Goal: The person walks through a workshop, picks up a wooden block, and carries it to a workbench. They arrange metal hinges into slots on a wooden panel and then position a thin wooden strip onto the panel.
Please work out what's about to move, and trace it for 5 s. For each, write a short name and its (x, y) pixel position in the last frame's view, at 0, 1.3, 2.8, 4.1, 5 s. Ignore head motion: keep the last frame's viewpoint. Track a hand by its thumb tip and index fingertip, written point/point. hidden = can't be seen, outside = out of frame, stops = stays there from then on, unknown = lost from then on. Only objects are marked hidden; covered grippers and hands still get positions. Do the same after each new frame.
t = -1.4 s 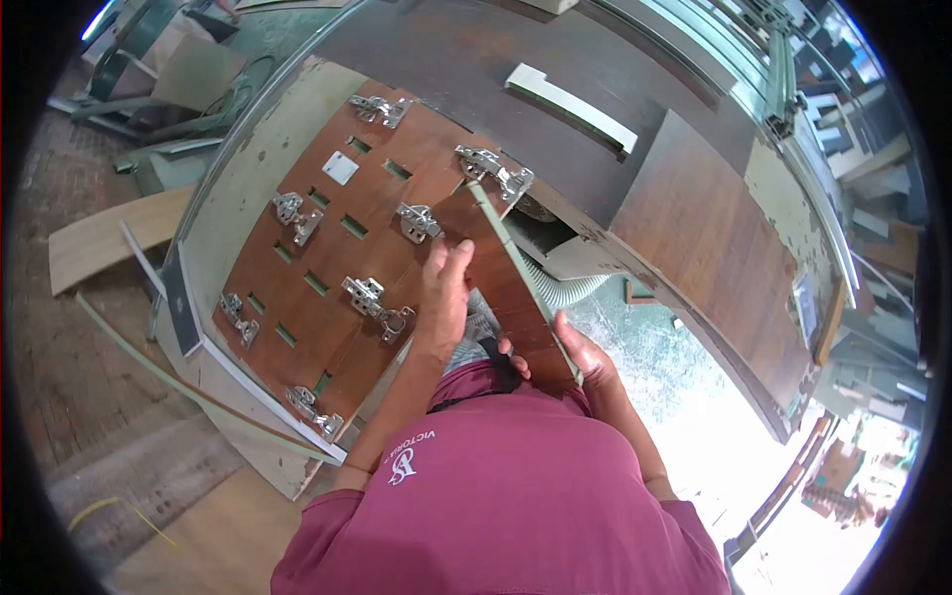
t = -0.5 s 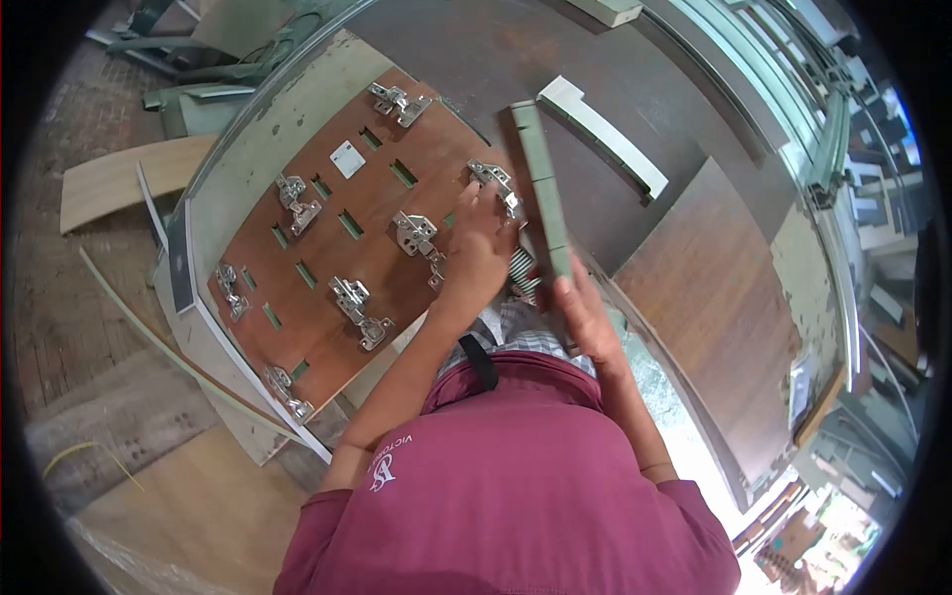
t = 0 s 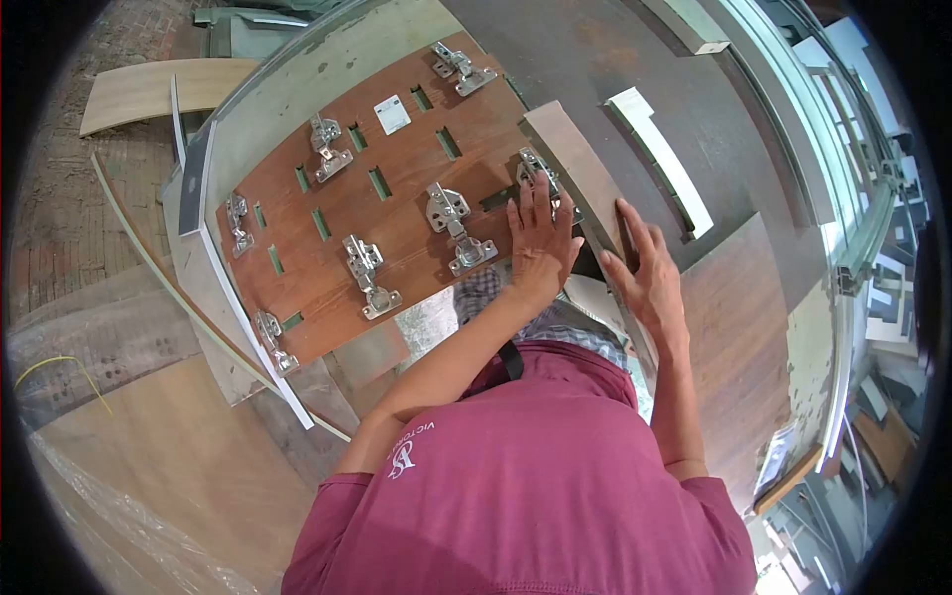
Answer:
brown wooden block with green edges: (583, 181) (560, 175) (564, 172) (556, 158) (553, 161)
left hand: (576, 240)/(565, 190) (561, 224)/(556, 208) stops
right hand: (602, 253)/(624, 203) (594, 239)/(603, 191) (593, 239)/(604, 193) (590, 231)/(599, 183) (588, 223)/(597, 175)

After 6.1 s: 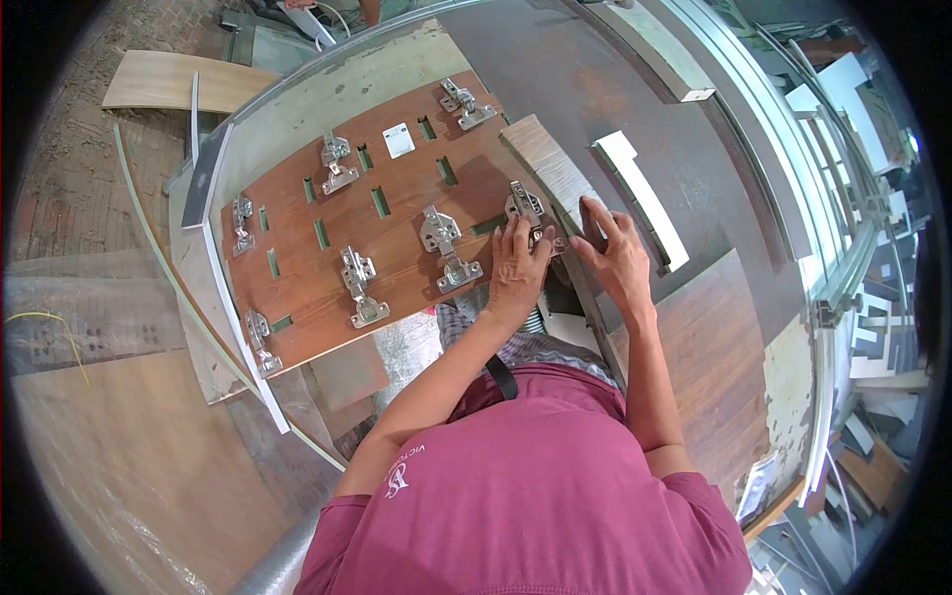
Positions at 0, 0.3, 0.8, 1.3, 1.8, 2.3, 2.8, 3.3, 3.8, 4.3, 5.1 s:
brown wooden block with green edges: (556, 178) (543, 190) (540, 194) (537, 194) (550, 192) (458, 190) (455, 213) (449, 218) stops
left hand: (545, 255)/(549, 229) (544, 256)/(546, 232) (542, 254)/(544, 235) (539, 255)/(543, 237) (545, 282)/(543, 250) (472, 262)/(434, 244) (460, 258)/(432, 249) stops
right hand: (574, 244)/(588, 203) (571, 249)/(581, 206) (568, 255)/(575, 212) (567, 255)/(573, 212) (570, 256)/(584, 215) (507, 252)/(507, 198) (503, 267)/(498, 219) (499, 267)/(488, 221) stops

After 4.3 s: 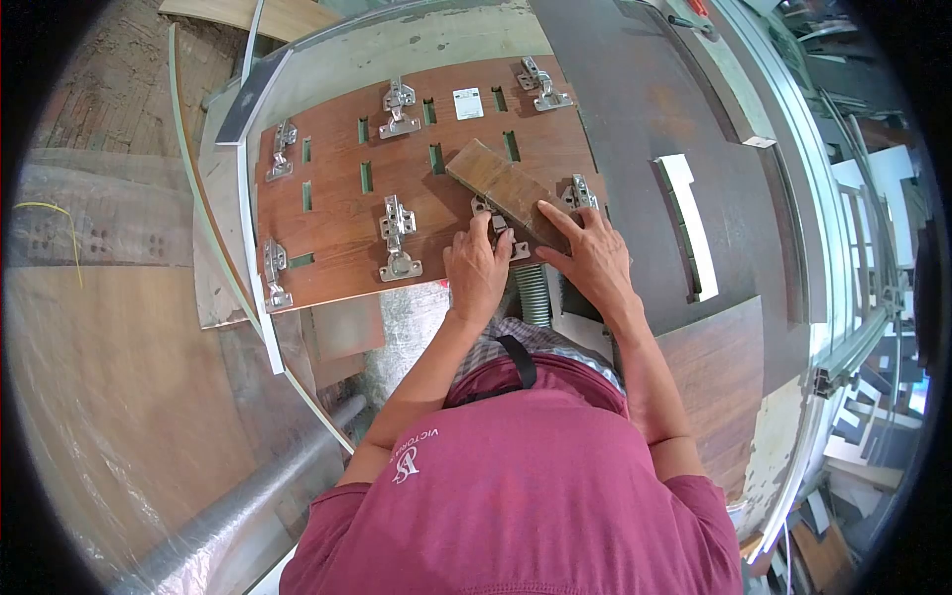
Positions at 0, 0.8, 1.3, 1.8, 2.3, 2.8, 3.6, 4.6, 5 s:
brown wooden block with green edges: (512, 193) (508, 190) (508, 190) (510, 191) (510, 192) (511, 194) (545, 210) (435, 255) (432, 256)
left hand: (509, 236)/(488, 218) (508, 235)/(488, 219) (508, 235)/(488, 218) (508, 234)/(489, 215) (509, 235)/(488, 216) (508, 235)/(489, 217) (414, 240)/(376, 214) (404, 235)/(385, 225) (402, 236)/(386, 229)
right hand: (546, 252)/(547, 203) (544, 249)/(544, 201) (545, 248)/(543, 200) (547, 248)/(544, 201) (547, 250)/(545, 201) (548, 252)/(546, 203) (566, 281)/(579, 228) (457, 271)/(448, 259) (455, 273)/(444, 259)

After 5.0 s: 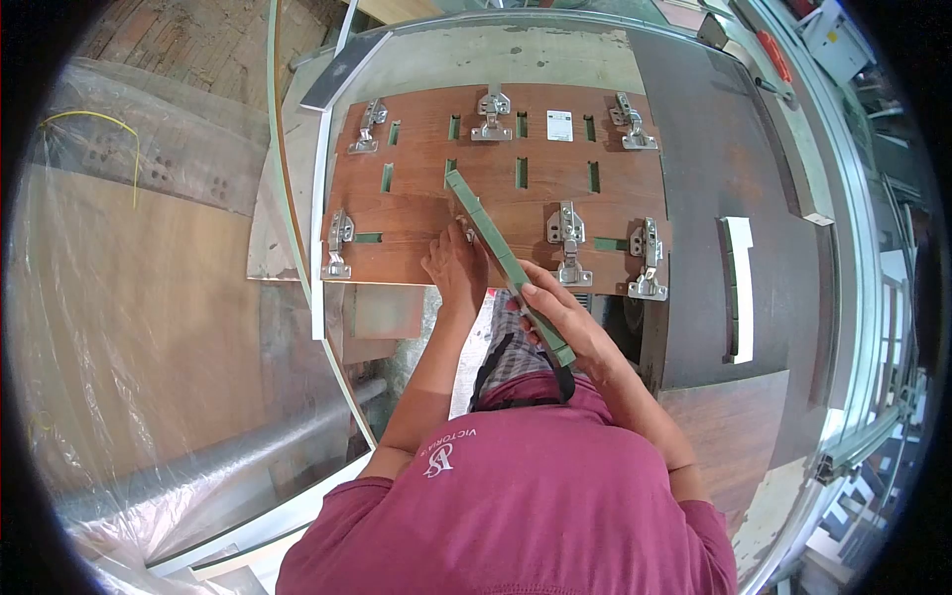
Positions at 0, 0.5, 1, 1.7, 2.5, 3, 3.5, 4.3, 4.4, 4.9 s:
brown wooden block with green edges: (507, 265) (503, 264) (506, 266) (507, 255) (332, 268) (344, 270) (326, 275) (326, 265) stops
long thin green-edged wooden strip: (283, 195) (283, 195) (283, 195) (283, 195) (283, 195) (283, 195) (279, 209) (269, 221) stops
left hand: (475, 238)/(461, 228) (474, 238)/(461, 225) (474, 238)/(463, 225) (464, 244)/(437, 220) (337, 248)/(324, 231) (294, 250)/(271, 235) (282, 264)/(274, 258) (334, 247)/(314, 228) (337, 245)/(318, 226) (336, 245)/(323, 229)
right hand: (528, 286)/(515, 270) (527, 287)/(511, 270) (524, 287)/(510, 271) (534, 280)/(521, 257) (334, 289)/(350, 270) (341, 295)/(365, 274) (324, 299)/(347, 277) (323, 291)/(347, 267) stops

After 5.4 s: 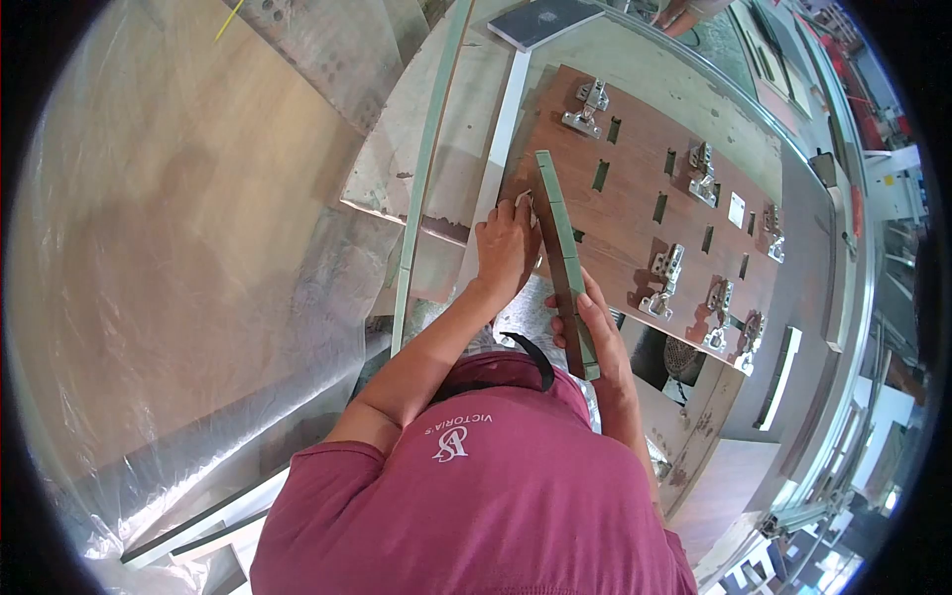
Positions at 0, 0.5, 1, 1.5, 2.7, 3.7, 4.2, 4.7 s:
brown wooden block with green edges: (565, 262) (565, 259) (567, 257) (647, 279) (711, 207) (639, 126) (659, 124) (774, 195)
left hand: (536, 227)/(526, 196) (538, 227)/(528, 197) (538, 228)/(528, 198) (552, 232)/(535, 196) (608, 103)/(581, 87) (593, 105)/(583, 92) (601, 109)/(588, 95) (716, 183)/(700, 166)
right hand: (584, 297)/(571, 267) (585, 291)/(570, 262) (585, 290)/(571, 261) (673, 318)/(644, 285) (718, 267)/(714, 235) (649, 188)/(660, 151) (661, 191)/(677, 159) (756, 247)/(774, 231)

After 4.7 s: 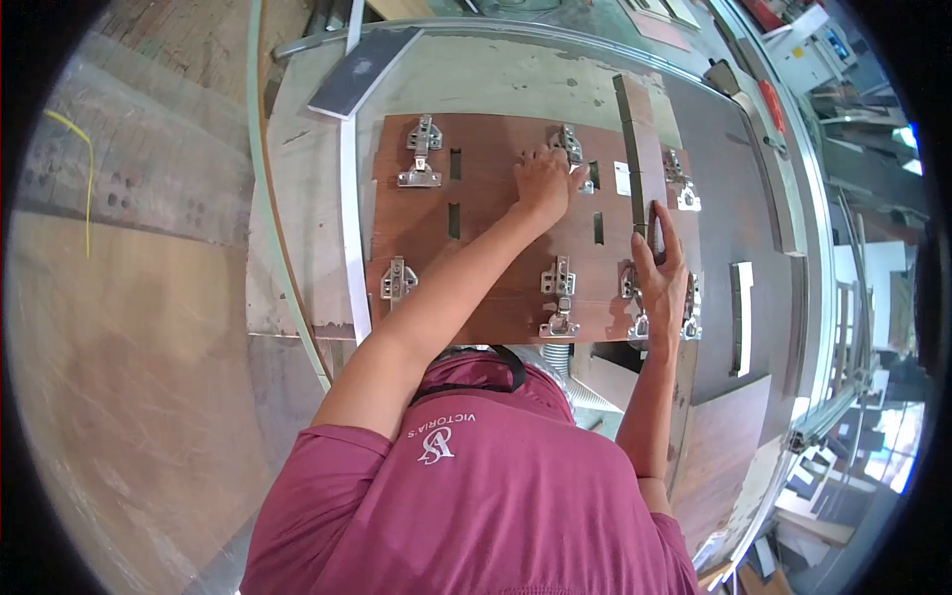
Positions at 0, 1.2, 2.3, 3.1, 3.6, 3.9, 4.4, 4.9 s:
brown wooden block with green edges: (644, 164) (608, 169) (662, 188) (776, 286) (763, 302) (759, 279) (739, 216) (730, 213)
left hand: (583, 170)/(560, 158) (573, 180)/(561, 178) (574, 183)/(562, 181) (685, 199)/(670, 201) stops
right hand: (638, 235)/(659, 204) (618, 230)/(632, 197) (658, 256)/(674, 228) (760, 338)/(767, 319) (749, 353)/(757, 333) (746, 336)/(756, 313) (739, 270)/(747, 243) (731, 265)/(739, 238)

